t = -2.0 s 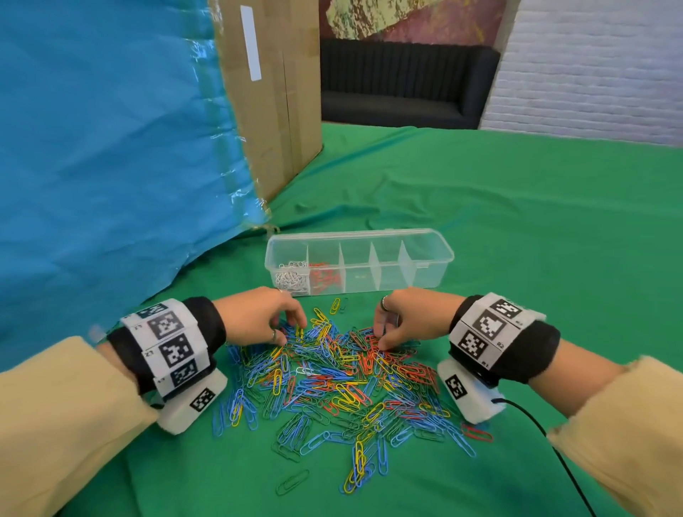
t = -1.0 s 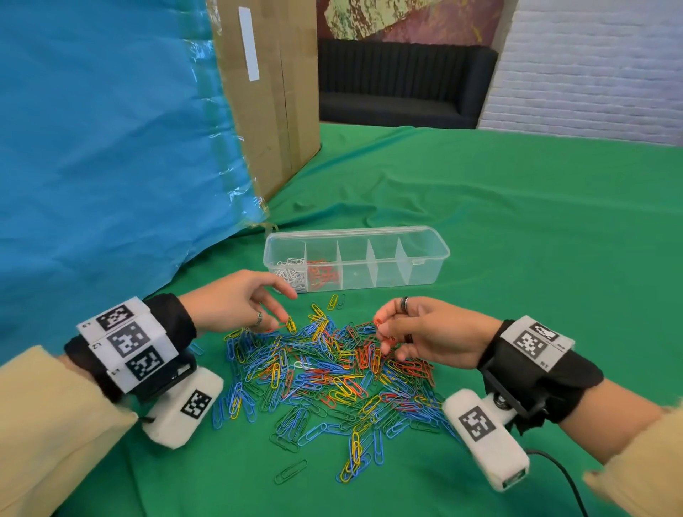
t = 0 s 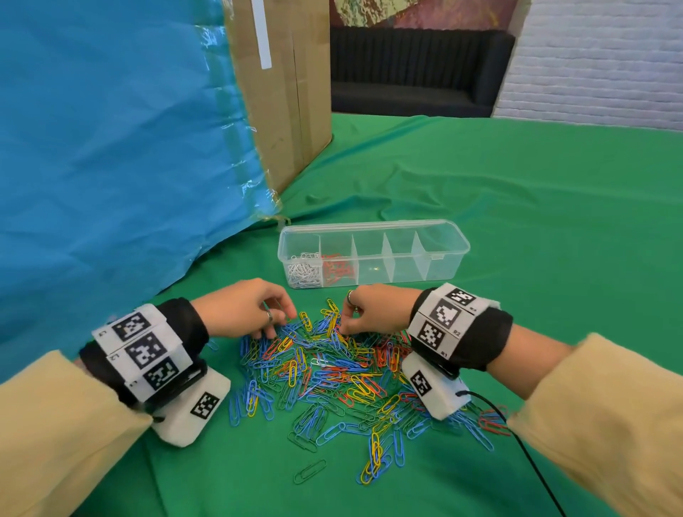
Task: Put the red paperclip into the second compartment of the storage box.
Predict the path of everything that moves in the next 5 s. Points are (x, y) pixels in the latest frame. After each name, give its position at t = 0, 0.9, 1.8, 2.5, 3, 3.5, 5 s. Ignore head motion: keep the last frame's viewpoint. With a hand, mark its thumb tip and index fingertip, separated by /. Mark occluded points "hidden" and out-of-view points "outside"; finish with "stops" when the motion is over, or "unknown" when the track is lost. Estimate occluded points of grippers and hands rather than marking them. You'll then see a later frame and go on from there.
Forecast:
left hand: (284, 317)/(293, 320) (281, 322)/(285, 314) (280, 326)/(299, 320) (294, 338)/(287, 333) (291, 302)/(298, 297) (287, 361)/(289, 351) (257, 281)/(265, 260)
right hand: (336, 325)/(346, 320) (357, 296)/(365, 298) (322, 334)/(338, 326) (363, 308)/(371, 319) (357, 352)/(351, 362) (334, 362)/(338, 362) (334, 348)/(342, 352)

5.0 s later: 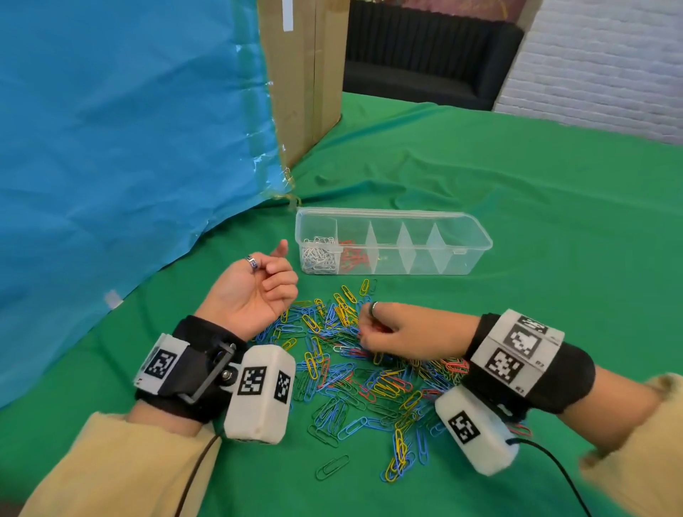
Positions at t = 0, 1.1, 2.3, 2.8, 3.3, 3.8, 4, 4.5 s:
bunch of red paperclips: hidden (412, 306) (409, 316) (460, 324) (460, 330) hidden hidden hidden
left hand: (284, 265)/(288, 243) (283, 261)/(283, 248) (315, 250)/(308, 269) (363, 360)/(360, 360) (359, 329)/(358, 333) (337, 319)/(346, 320) (345, 307)/(342, 298) (350, 337)/(355, 361)
right hand: (357, 340)/(366, 345) (401, 288)/(417, 297) (385, 303)/(405, 314) (435, 293)/(452, 317) (437, 309)/(429, 302) (432, 306)/(420, 313) (431, 307)/(415, 315) (402, 348)/(396, 337)

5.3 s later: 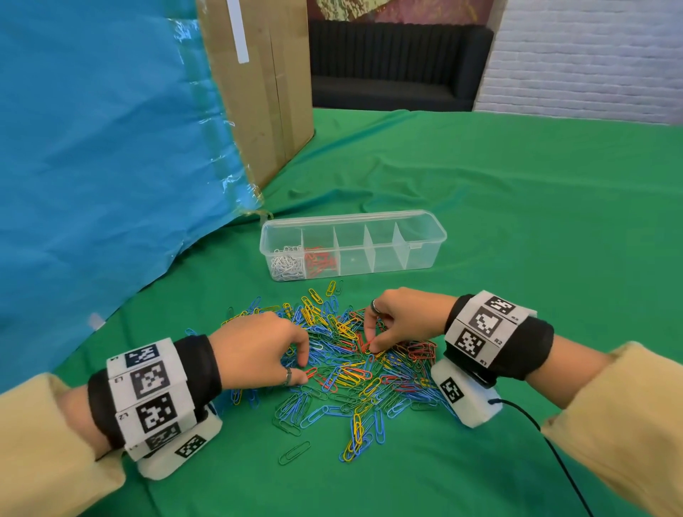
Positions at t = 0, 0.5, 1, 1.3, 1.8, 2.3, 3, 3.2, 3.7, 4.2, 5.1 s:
small bunch of red paperclips: hidden (293, 310) hidden hidden hidden hidden (323, 278) (305, 286) hidden hidden (311, 244)
left hand: (311, 373)/(304, 358) (310, 307)/(297, 307) (353, 328)/(361, 335) (339, 352)/(339, 344) (328, 329)/(317, 335) (329, 361)/(330, 353) (324, 291)/(323, 296) (324, 279)/(323, 279) (317, 272)/(309, 280) (311, 287)/(326, 288) (312, 224)/(318, 221)
right hand: (365, 348)/(366, 337) (376, 301)/(392, 297) (377, 306)/(365, 325) (359, 347)/(352, 329) (366, 336)/(377, 337) (379, 321)/(395, 320) (369, 315)/(371, 328) (365, 343)/(375, 335) (368, 338)/(373, 336) (370, 355)/(377, 348) (362, 235)/(368, 236)

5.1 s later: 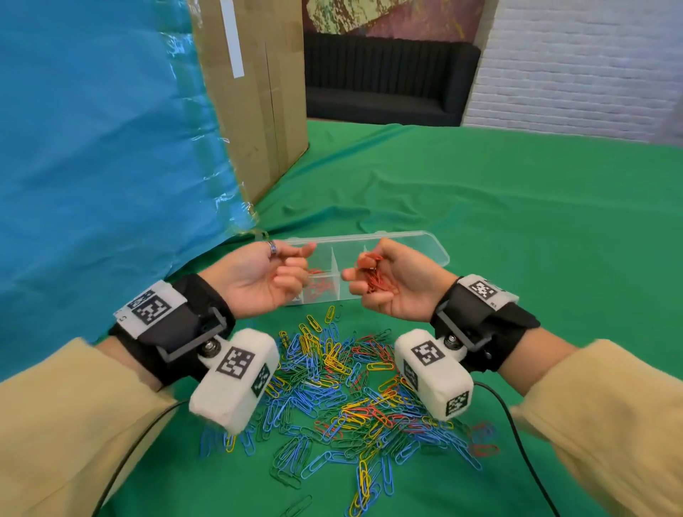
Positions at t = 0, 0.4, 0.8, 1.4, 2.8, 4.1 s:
bunch of red paperclips: (375, 274) (341, 244) (329, 256) (315, 272) hidden hidden
small bunch of red paperclips: (312, 272) (295, 249) hidden hidden hidden hidden
left hand: (313, 251)/(319, 248) (292, 222)/(311, 239) (287, 226)/(300, 247) (316, 314)/(316, 308) (291, 371)/(296, 360) (290, 338)/(309, 338)
right hand: (365, 262)/(372, 263) (329, 237)/(328, 234) (337, 233)/(328, 240) (333, 286)/(321, 294) (347, 366)/(349, 359) (359, 348)/(350, 335)

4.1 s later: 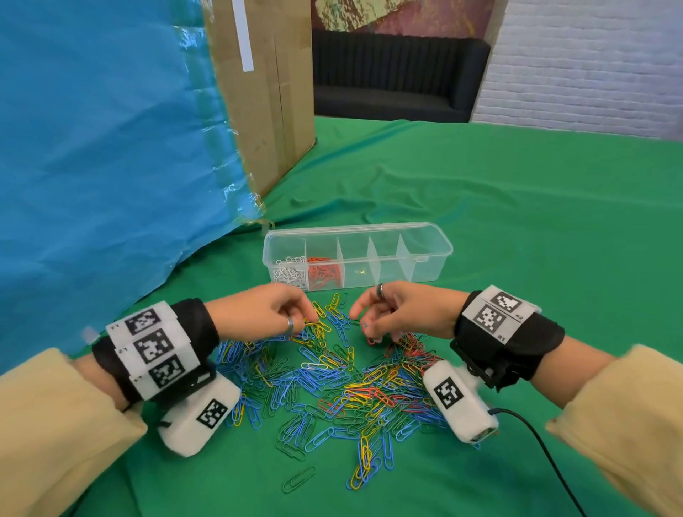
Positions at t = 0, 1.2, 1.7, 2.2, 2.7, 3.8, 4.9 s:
small bunch of red paperclips: hidden hidden hidden (329, 366) hidden hidden (332, 323)
left hand: (296, 322)/(314, 322) (348, 336)/(331, 343) (332, 356)/(335, 345) (327, 356)/(328, 356) (332, 344)/(310, 346) (321, 383)/(327, 378) (345, 316)/(343, 321)
right hand: (363, 333)/(354, 320) (375, 289)/(386, 279) (362, 307)/(353, 322) (374, 329)/(372, 323) (369, 320)/(387, 321) (375, 393)/(372, 378) (390, 331)/(405, 330)

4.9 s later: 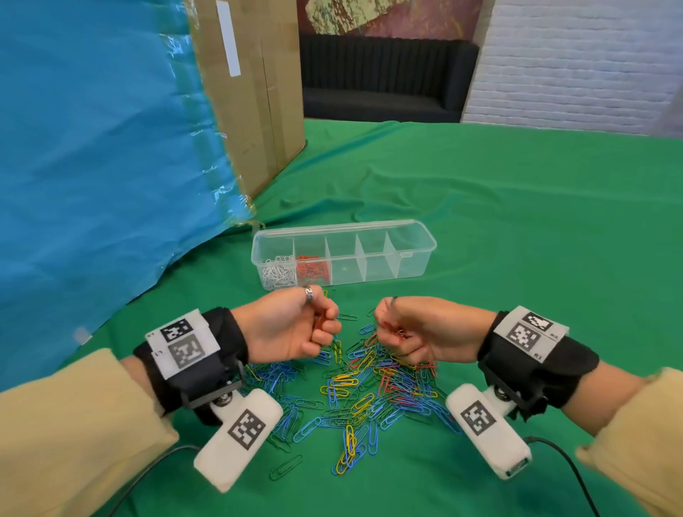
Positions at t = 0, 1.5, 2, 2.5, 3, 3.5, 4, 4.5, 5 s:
small bunch of red paperclips: (318, 317) (362, 314) hidden hidden hidden hidden hidden hidden (288, 241)
few red paperclips: hidden (418, 348) (414, 343) (422, 327) (421, 322) (420, 318) (417, 308) (393, 288) (327, 241)
left hand: (331, 309)/(328, 314) (386, 305)/(374, 305) (374, 336)/(371, 334) (372, 340)/(372, 338) (356, 340)/(376, 328) (367, 335)/(367, 333) (370, 327)/(363, 321) (332, 280)/(335, 273) (291, 214)/(311, 227)
right hand: (374, 322)/(387, 321) (418, 341)/(420, 352) (418, 347)/(423, 347) (421, 316)/(435, 324) (418, 320)/(430, 327) (419, 323)/(428, 326) (418, 306)/(433, 312) (396, 286)/(403, 291) (327, 241)/(329, 247)

